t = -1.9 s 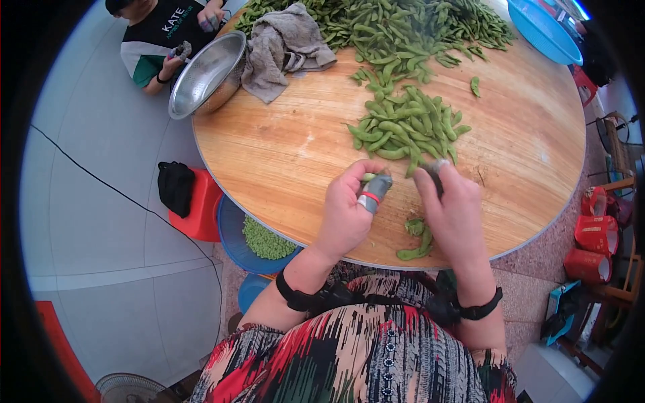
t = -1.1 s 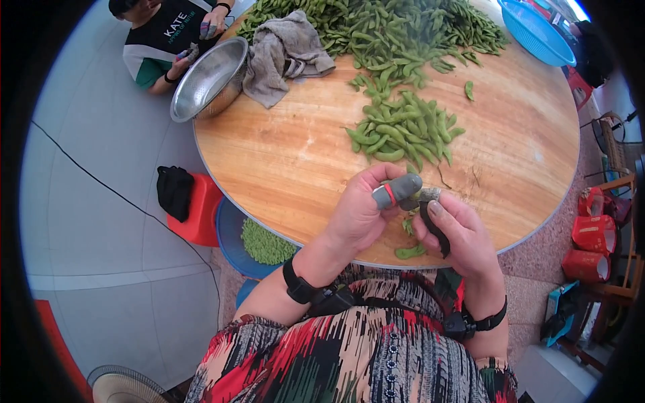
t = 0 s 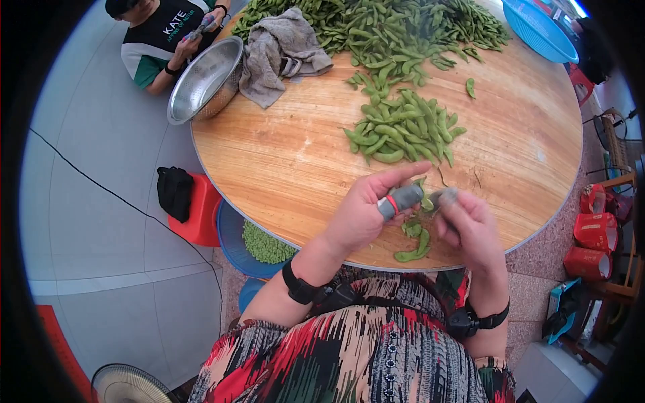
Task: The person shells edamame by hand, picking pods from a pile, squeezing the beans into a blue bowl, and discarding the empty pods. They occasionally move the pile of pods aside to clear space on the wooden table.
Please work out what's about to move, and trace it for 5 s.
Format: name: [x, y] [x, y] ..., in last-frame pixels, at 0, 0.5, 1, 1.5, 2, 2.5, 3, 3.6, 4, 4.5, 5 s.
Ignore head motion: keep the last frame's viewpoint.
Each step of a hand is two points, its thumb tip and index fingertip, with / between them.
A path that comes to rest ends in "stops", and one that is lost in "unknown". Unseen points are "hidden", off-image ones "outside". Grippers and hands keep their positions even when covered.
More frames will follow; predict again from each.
small dark-handled shelling knife: [439, 205] [441, 214] [449, 196] [433, 216] [440, 201] [430, 215] [442, 202] [458, 198] [446, 217] [461, 181] [430, 227]
green edamame pod: [424, 197] [419, 284] hidden hidden hidden hidden hidden hidden hidden hidden hidden
green edamame pod: hidden [422, 203] [426, 178] [413, 199] [417, 192] [408, 182] [407, 183] [431, 201] [422, 203] stops
green edamame pod: hidden hidden hidden hidden hidden hidden hidden hidden hidden [434, 168] [410, 201]
handful of shelled edamame beans: hidden hidden hidden [373, 191] [375, 188] [377, 186] [396, 186] [407, 204] [399, 199] [389, 193] [378, 186]
left hand: [416, 203]/[425, 172] [387, 171]/[387, 147] [404, 185]/[407, 164] [407, 185]/[402, 166] [397, 184]/[403, 173] [408, 182]/[406, 176] [422, 197]/[425, 186] [432, 215]/[432, 165] [403, 191]/[403, 172] [407, 184]/[416, 174] [408, 189]/[406, 184]
right hand: [444, 197]/[431, 203] [422, 225]/[428, 223] [430, 187]/[431, 187] [423, 196]/[419, 208] [429, 192]/[423, 197] [427, 198]/[420, 214] [424, 196]/[420, 205] [447, 190]/[437, 193] [435, 227]/[429, 229] [443, 179]/[450, 174] [431, 204]/[422, 223]

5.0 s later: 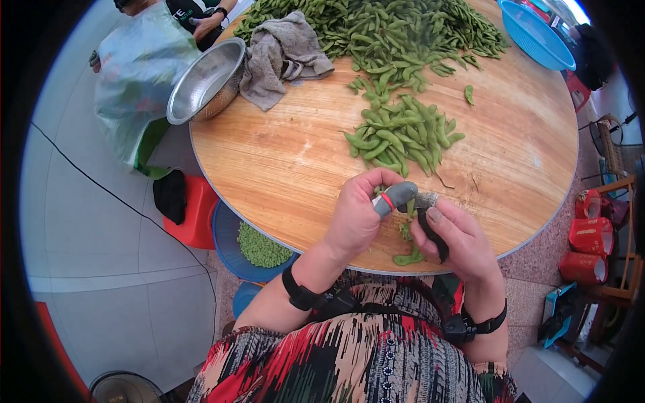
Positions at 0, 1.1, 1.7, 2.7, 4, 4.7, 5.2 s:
small dark-handled shelling knife: [430, 230] [452, 180] [461, 183] [445, 202] [484, 203] [465, 193] [451, 186]
green edamame pod: [410, 205] [425, 256] stops
green edamame pod: hidden [430, 166] [431, 176] [414, 179] [446, 201] hidden hidden
handful of shelled edamame beans: [379, 189] [380, 203] [393, 186] [399, 184] hidden hidden [407, 198]
left hand: [409, 192]/[406, 188] [415, 207]/[417, 197] [413, 183]/[414, 173] [426, 184]/[426, 180] [423, 200]/[430, 195] [427, 213]/[443, 193] [425, 208]/[424, 196]
right hand: [431, 207]/[422, 226] [441, 175]/[445, 179] [450, 175]/[451, 178] [427, 196]/[417, 194] [463, 198]/[463, 204] [447, 171]/[445, 187] [436, 179]/[437, 190]

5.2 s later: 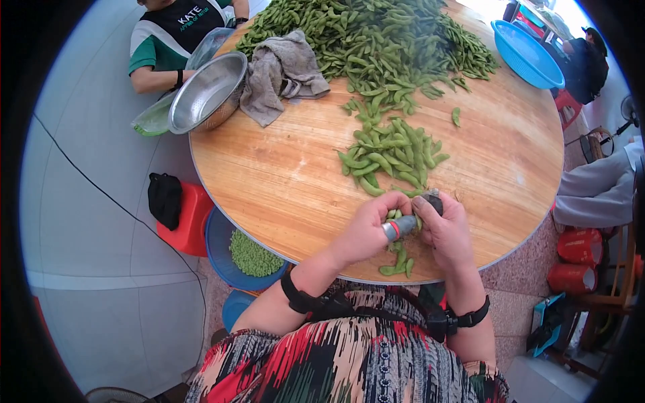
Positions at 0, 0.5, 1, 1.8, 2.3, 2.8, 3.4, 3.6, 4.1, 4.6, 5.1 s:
small dark-handled shelling knife: [433, 205] [425, 199] [423, 201] [389, 218] [410, 235] [431, 225] [429, 201] [430, 204] [440, 206] [449, 219] [432, 226]
green edamame pod: [411, 180] [409, 188] [403, 188] [371, 195] [384, 204] [399, 198] [411, 193] [413, 198] [415, 212] [415, 238] hidden
handful of shelled edamame beans: [393, 215] hidden hidden [349, 184] [364, 210] [386, 208] [393, 206] [395, 205] [392, 210] [397, 213] [290, 231]
left hand: [409, 224]/[408, 213] [376, 200]/[381, 191] [384, 192]/[395, 181] [364, 185]/[372, 180] [392, 204]/[387, 198] [415, 211]/[412, 203] [412, 207]/[417, 182] [409, 210]/[417, 187] [419, 218]/[417, 172] [417, 225]/[417, 215] [405, 228]/[414, 212]
right hand: [420, 198]/[420, 208] [417, 203]/[427, 196] [409, 197]/[406, 204] [388, 197]/[379, 212] [408, 217]/[398, 228] [418, 220]/[419, 225] [417, 196]/[422, 198] [416, 206]/[421, 205] [425, 204]/[421, 209] [432, 212]/[429, 220] [417, 218]/[424, 221]

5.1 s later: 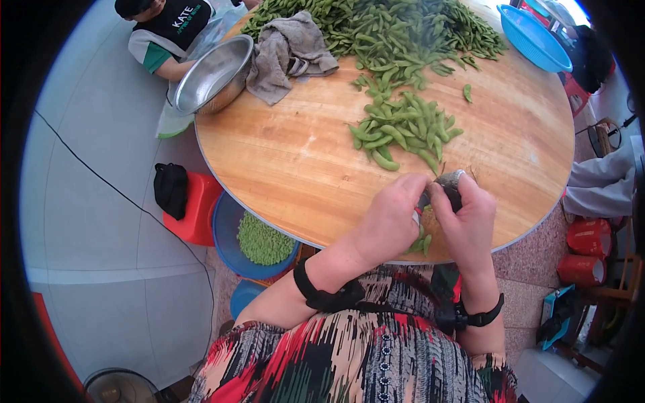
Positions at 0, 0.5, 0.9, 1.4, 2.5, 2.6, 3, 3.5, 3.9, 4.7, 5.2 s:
small dark-handled shelling knife: [451, 195] [441, 205] [445, 198] [449, 188] [443, 174] [441, 179] [457, 180] [465, 192] [463, 188] [446, 183] [438, 205]
green edamame pod: [426, 244] [407, 290] hidden hidden hidden hidden hidden hidden hidden hidden hidden
green edamame pod: [385, 162] [385, 162] [385, 162] [418, 170] [421, 158] [423, 160] [434, 173] [440, 200] [434, 207] hidden hidden
curved empty edamame pod: [414, 247] [378, 278] hidden hidden hidden hidden hidden hidden hidden hidden hidden
handful of shelled edamame beans: [300, 204] [220, 220] hidden hidden hidden hidden hidden hidden hidden hidden hidden
left hand: [422, 200]/[431, 183] [210, 207]/[210, 191] [199, 216]/[191, 202] [411, 170]/[428, 161] [430, 170]/[429, 147] [430, 172]/[431, 149] [434, 185]/[443, 158] [444, 211]/[452, 169] [440, 194]/[439, 184] [413, 199]/[420, 173] [406, 166]/[408, 154]
right hand: [436, 186]/[443, 191] [423, 213]/[424, 207] [398, 176]/[408, 175] [437, 176]/[429, 178] [436, 173]/[431, 181] [440, 175]/[435, 184] [441, 180]/[445, 180] [452, 189]/[446, 192] [450, 179]/[444, 186] [426, 181]/[430, 188] [433, 186]/[428, 202]

